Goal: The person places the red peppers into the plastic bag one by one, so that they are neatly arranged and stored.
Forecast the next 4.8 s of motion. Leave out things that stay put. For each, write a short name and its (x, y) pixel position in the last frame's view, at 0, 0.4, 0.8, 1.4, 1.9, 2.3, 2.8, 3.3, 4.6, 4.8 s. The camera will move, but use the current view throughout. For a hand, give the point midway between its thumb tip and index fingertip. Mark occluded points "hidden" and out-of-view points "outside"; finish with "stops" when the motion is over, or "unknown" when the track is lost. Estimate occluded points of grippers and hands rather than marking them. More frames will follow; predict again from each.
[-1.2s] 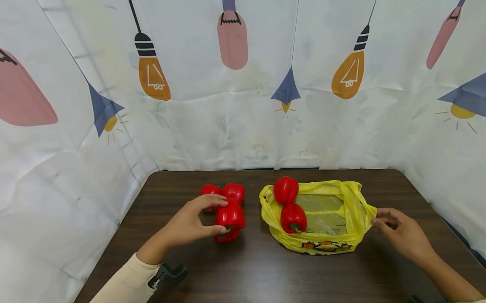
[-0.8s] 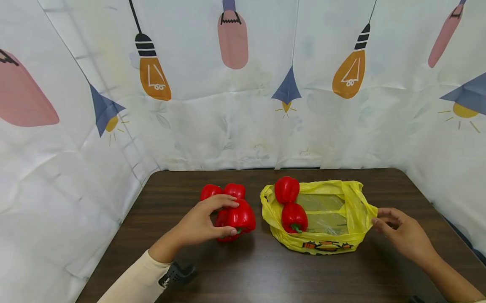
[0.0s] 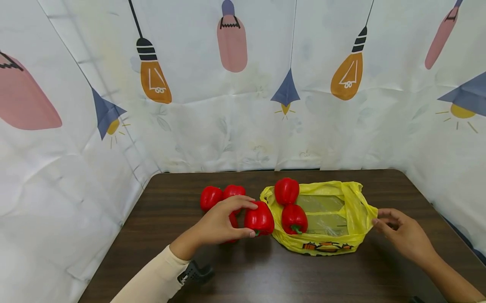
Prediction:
red bell pepper: (260, 218) (269, 218) (279, 218) (289, 219) (296, 219) (303, 218) (307, 217) (314, 216) (320, 214) (321, 215)
left hand: (248, 223) (259, 223) (270, 223) (280, 223) (287, 222) (292, 221) (297, 219) (304, 219) (315, 216) (316, 218)

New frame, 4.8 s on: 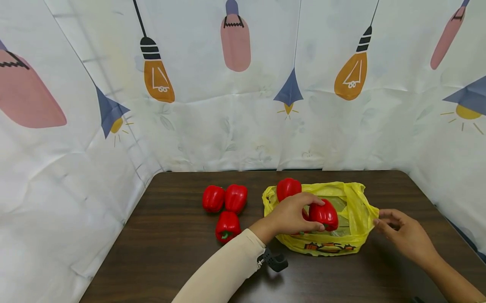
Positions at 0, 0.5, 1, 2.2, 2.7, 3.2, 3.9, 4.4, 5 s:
left hand: (318, 218) (320, 222) (319, 227) (292, 222) (275, 217) (254, 210) (222, 203) (209, 200) (204, 199)

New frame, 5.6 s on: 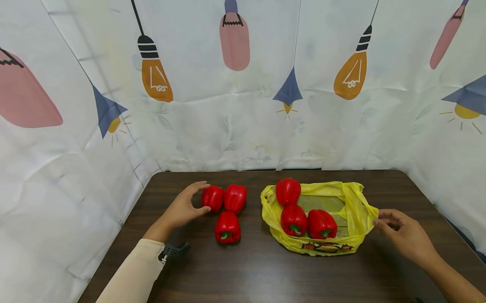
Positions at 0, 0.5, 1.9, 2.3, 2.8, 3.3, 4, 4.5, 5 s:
red bell pepper: (213, 199) (213, 199) (213, 199) (211, 199) (210, 194) (215, 192) (228, 190) (238, 191) (247, 191)
left hand: (201, 199) (201, 200) (200, 202) (197, 201) (196, 196) (201, 194) (215, 193) (225, 193) (234, 193)

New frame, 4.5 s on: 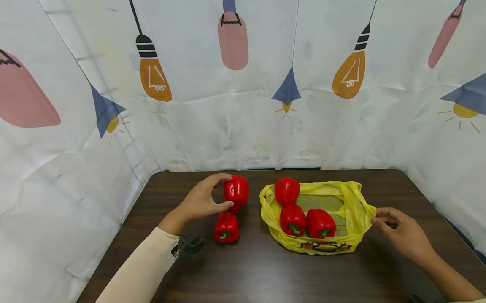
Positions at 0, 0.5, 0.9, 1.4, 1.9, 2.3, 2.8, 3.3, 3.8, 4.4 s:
red bell pepper: (236, 190) (245, 190) (252, 190) (261, 191) (269, 192) (275, 191) (283, 192) (290, 193) (296, 193) (302, 192)
left hand: (224, 193) (233, 192) (240, 192) (249, 193) (257, 193) (265, 194) (273, 195) (280, 195) (286, 194) (292, 194)

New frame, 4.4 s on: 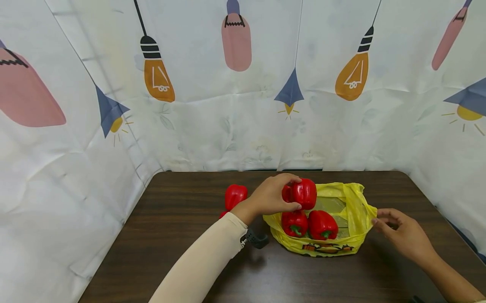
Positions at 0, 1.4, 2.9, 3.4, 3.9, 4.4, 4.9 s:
red bell pepper: (305, 194) (312, 194) (313, 196) (324, 200) stops
left hand: (295, 195) (304, 195) (307, 196) (305, 195) (287, 192) (262, 195) (248, 204)

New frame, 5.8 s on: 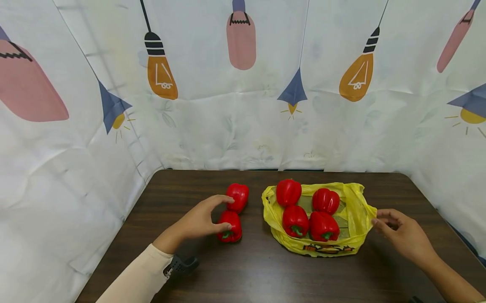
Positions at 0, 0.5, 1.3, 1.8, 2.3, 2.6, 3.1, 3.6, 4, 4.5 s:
red bell pepper: (230, 227) (230, 227) (230, 227) (233, 229) (239, 227) (241, 225) (250, 221) (260, 218) (266, 216) (275, 215)
left hand: (224, 217) (219, 222) (218, 226) (219, 229) (224, 226) (226, 225) (234, 220) (243, 217) (250, 216) (260, 215)

